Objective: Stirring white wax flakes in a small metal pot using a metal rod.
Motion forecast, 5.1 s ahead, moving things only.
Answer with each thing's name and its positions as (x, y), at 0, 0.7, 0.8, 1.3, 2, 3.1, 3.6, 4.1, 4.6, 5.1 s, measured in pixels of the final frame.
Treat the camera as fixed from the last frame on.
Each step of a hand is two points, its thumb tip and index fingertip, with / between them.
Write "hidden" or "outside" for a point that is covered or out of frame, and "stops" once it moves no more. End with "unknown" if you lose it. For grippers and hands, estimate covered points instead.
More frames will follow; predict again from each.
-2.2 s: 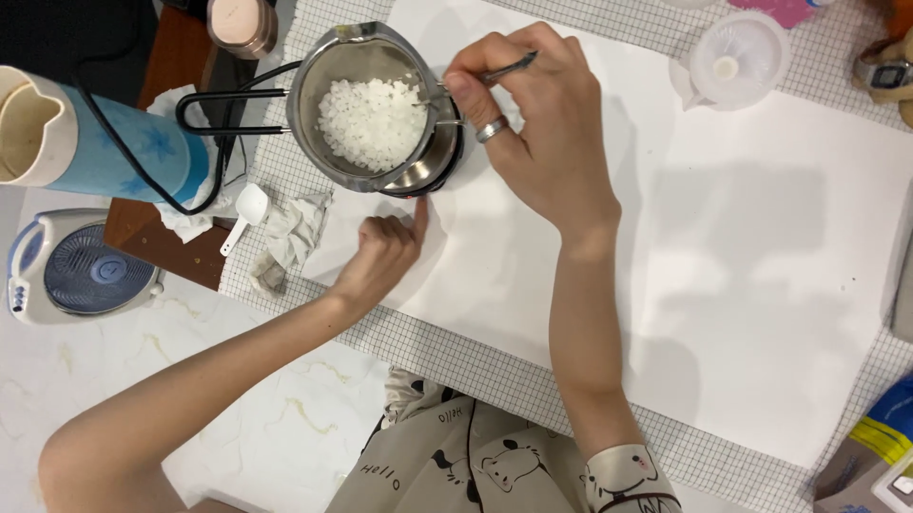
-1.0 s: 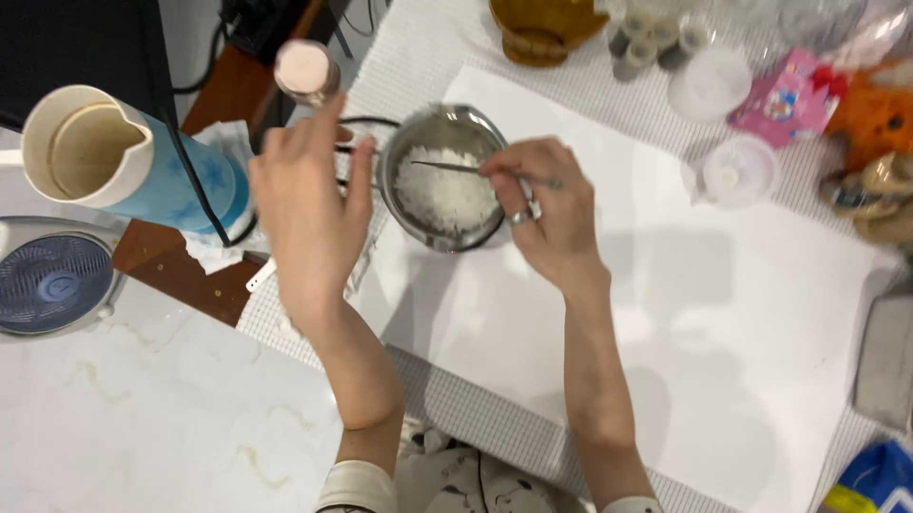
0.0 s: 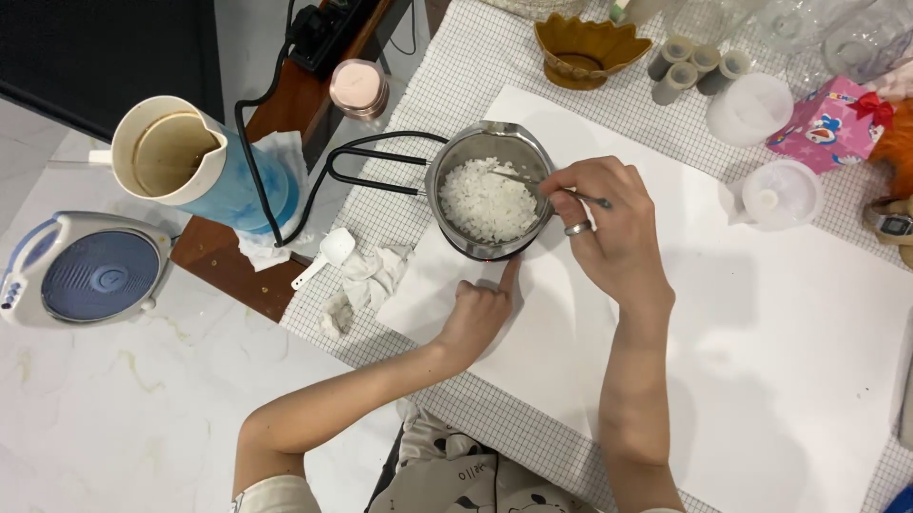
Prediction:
thin metal stirring rod: (551, 187) (541, 204) (553, 199) (580, 194) (589, 194) (585, 188) (552, 193) (524, 222) (511, 201) (534, 189)
left hand: (478, 303)/(513, 258) (441, 216)/(454, 198) (503, 300)/(503, 300) (479, 292)/(532, 271) (456, 304)/(520, 276) (555, 466)/(573, 428) (521, 397)/(540, 369) (438, 295)/(452, 282) (471, 355)/(497, 333) (427, 146)/(414, 99)
right hand: (552, 186)/(546, 191) (548, 201)/(544, 212) (556, 193)/(550, 208) (586, 190)/(570, 199) (605, 189)/(582, 199) (596, 181)/(576, 194) (558, 189)/(541, 198) (525, 213)/(518, 227) (517, 194)/(508, 205) (534, 187)/(527, 195)

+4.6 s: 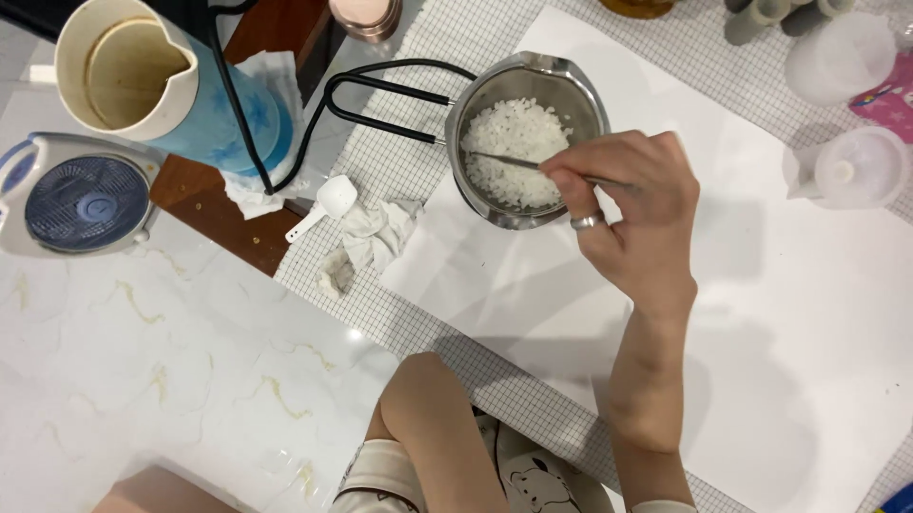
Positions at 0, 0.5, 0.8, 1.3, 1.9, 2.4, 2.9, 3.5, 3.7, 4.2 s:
thin metal stirring rod: (553, 170) (590, 160) (556, 160) (555, 187) (569, 185) (593, 167) (588, 171) (596, 170) (610, 201) (579, 186)
left hand: (488, 345)/(519, 322) (454, 92)/(440, 22) (461, 116)/(464, 73) (417, 130)/(397, 53) (430, 137)/(431, 67) (448, 155)/(447, 64) (451, 161)/(453, 74) (447, 164)/(444, 82) (444, 177)/(447, 79) (444, 180)/(442, 76)
right hand: (562, 162)/(550, 175) (591, 158)/(579, 166) (562, 172)/(548, 175) (562, 193)/(546, 196) (569, 176)/(556, 183) (600, 167)/(580, 171) (597, 165)/(576, 180) (615, 167)/(583, 178) (623, 194)/(595, 208) (599, 185)/(560, 183)

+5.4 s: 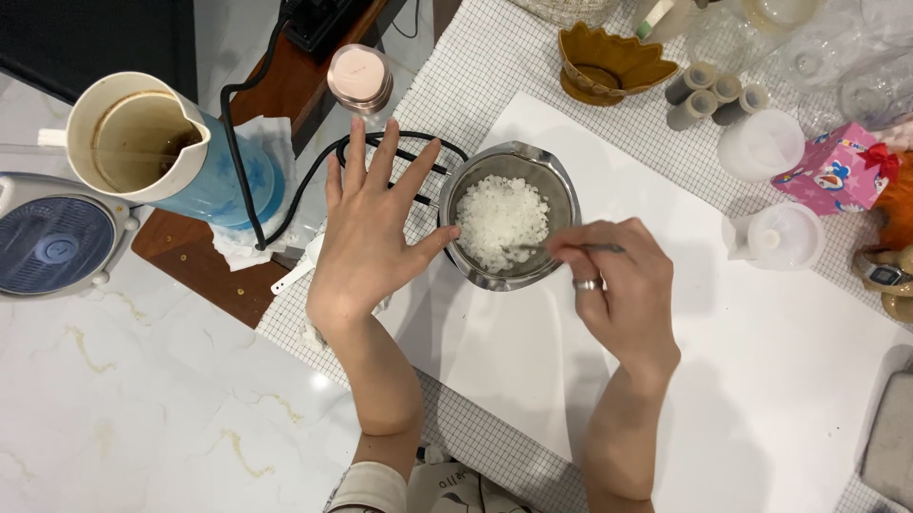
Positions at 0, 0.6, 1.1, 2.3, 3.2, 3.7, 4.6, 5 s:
thin metal stirring rod: (565, 248) (603, 228) (536, 258) (577, 233) (595, 244) (588, 211) (547, 228) (607, 218)
small steel pot with black handle: (508, 215) (508, 215) (508, 215) (519, 207) (520, 209) (518, 209) (524, 194) (524, 200)
left hand: (459, 226)/(435, 140) (459, 228)/(433, 143) (457, 209)/(442, 142) (429, 226)/(407, 163) (443, 239)/(426, 154) (444, 235)/(419, 155) (449, 225)/(440, 176) (445, 226)/(440, 179)
right hand: (575, 243)/(557, 260) (616, 227)/(585, 224) (550, 254)/(534, 270) (589, 236)/(559, 240) (608, 238)/(580, 249) (604, 210)/(576, 218) (560, 225)/(537, 236) (621, 221)/(589, 225)

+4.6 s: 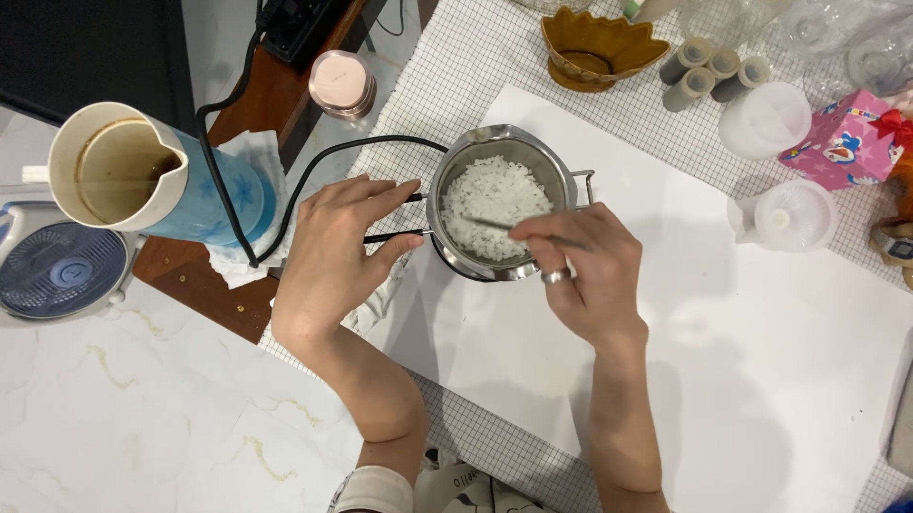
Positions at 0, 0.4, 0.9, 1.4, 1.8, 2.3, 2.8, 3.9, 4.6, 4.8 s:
thin metal stirring rod: (528, 232) (591, 217) (515, 244) (525, 242) (521, 249) (575, 228) (559, 299) (588, 225) (584, 267) (606, 236)
small steel pot with black handle: (501, 200) (500, 206) (499, 216) stops
left hand: (428, 236)/(417, 184) (425, 237)/(418, 187) (412, 226)/(417, 177) (394, 198)/(358, 137) (436, 229)/(392, 271) (429, 235)/(418, 254) (433, 229)/(418, 232) (437, 231)/(434, 200) stops
right hand: (541, 229)/(519, 241) (605, 219)/(573, 226) (534, 244)/(510, 254) (541, 247)/(523, 255) (523, 247)/(509, 252) (581, 222)/(564, 243) (531, 296)/(526, 308) (589, 213)/(570, 227) (579, 263)/(569, 276) (604, 227)/(587, 243)

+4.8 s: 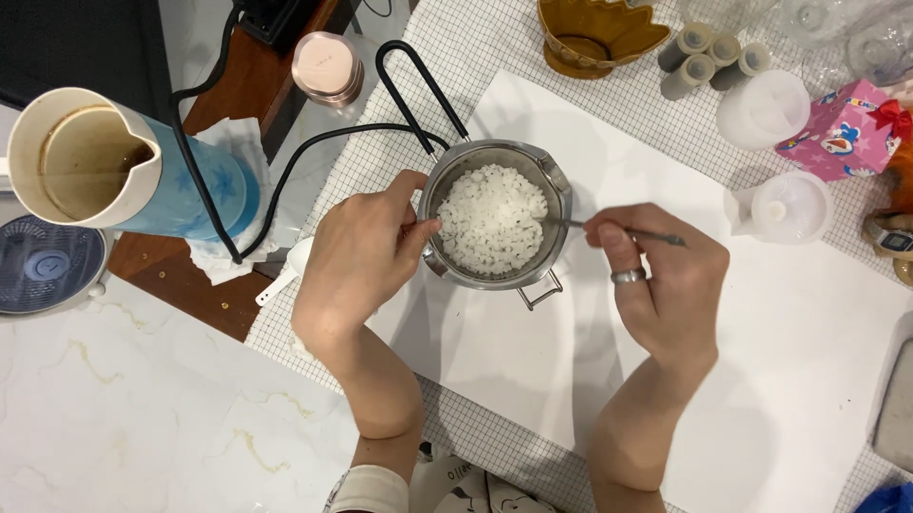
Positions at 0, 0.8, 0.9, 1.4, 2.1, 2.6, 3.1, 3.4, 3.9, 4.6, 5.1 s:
thin metal stirring rod: (609, 228) (606, 242) (602, 226) (527, 227) (551, 208) (581, 254) (535, 217) (539, 275) (575, 205) (550, 225) (534, 226)
right hand: (608, 219)/(588, 235) (609, 236)/(593, 248) (611, 217)/(592, 235) (536, 225)/(509, 232) (549, 205)/(536, 224) (573, 250)/(569, 267) (530, 215)/(517, 230) (533, 270)/(520, 280) (571, 200)/(555, 218) (550, 224)/(535, 229) (536, 234)/(520, 230)

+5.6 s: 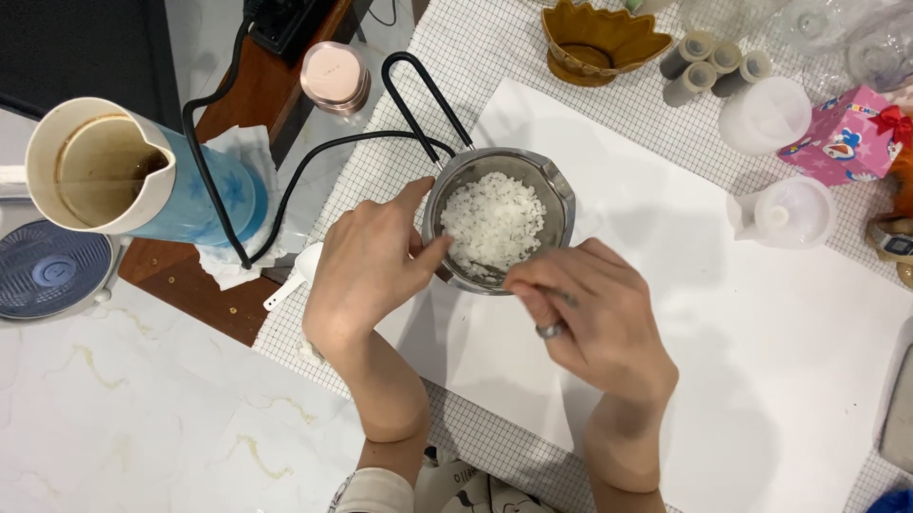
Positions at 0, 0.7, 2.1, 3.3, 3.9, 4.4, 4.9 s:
thin metal stirring rod: (524, 284) (535, 221) (587, 239) (618, 226) (522, 261) (612, 229) (525, 265)
right hand: (517, 279)/(510, 290) (524, 217)/(519, 246) (582, 231)/(573, 254) (633, 222)/(599, 232) (524, 254)/(509, 269) (615, 222)/(587, 231) (529, 258)/(509, 272)

